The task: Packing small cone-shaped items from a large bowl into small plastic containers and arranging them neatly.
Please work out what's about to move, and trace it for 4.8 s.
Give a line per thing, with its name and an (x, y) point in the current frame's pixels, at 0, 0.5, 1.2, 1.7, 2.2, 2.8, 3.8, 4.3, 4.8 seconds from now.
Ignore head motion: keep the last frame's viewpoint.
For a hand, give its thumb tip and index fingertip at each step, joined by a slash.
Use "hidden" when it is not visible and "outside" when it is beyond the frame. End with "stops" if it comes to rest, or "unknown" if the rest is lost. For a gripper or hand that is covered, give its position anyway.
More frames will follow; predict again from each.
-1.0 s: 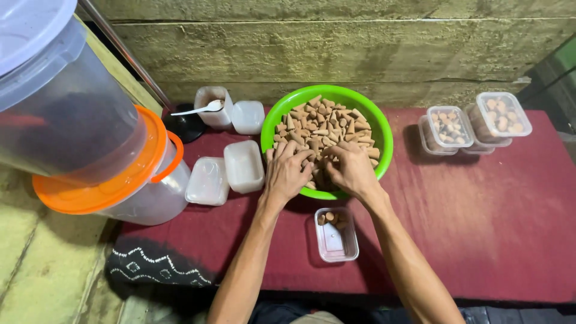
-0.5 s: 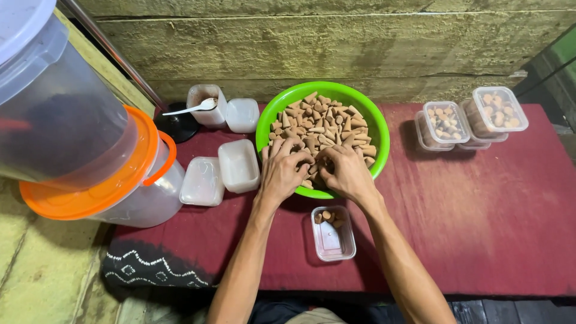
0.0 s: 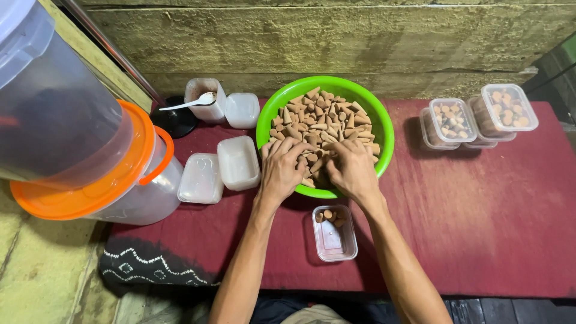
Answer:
left hand: (303, 163)/(312, 150) (301, 162)/(310, 149) (308, 164)/(310, 151) (306, 161)/(310, 152) (304, 159)/(308, 153) (302, 157)/(304, 145) (337, 233)/(334, 221) (332, 235)/(331, 225) (331, 237)/(332, 226)
right hand: (330, 162)/(326, 153) (317, 170)/(321, 155) (336, 149)/(327, 137) (329, 154)/(325, 143) (325, 115)/(323, 109) (324, 121)/(322, 114) (349, 222)/(345, 233) (348, 239)/(347, 223) (343, 238)/(339, 230)

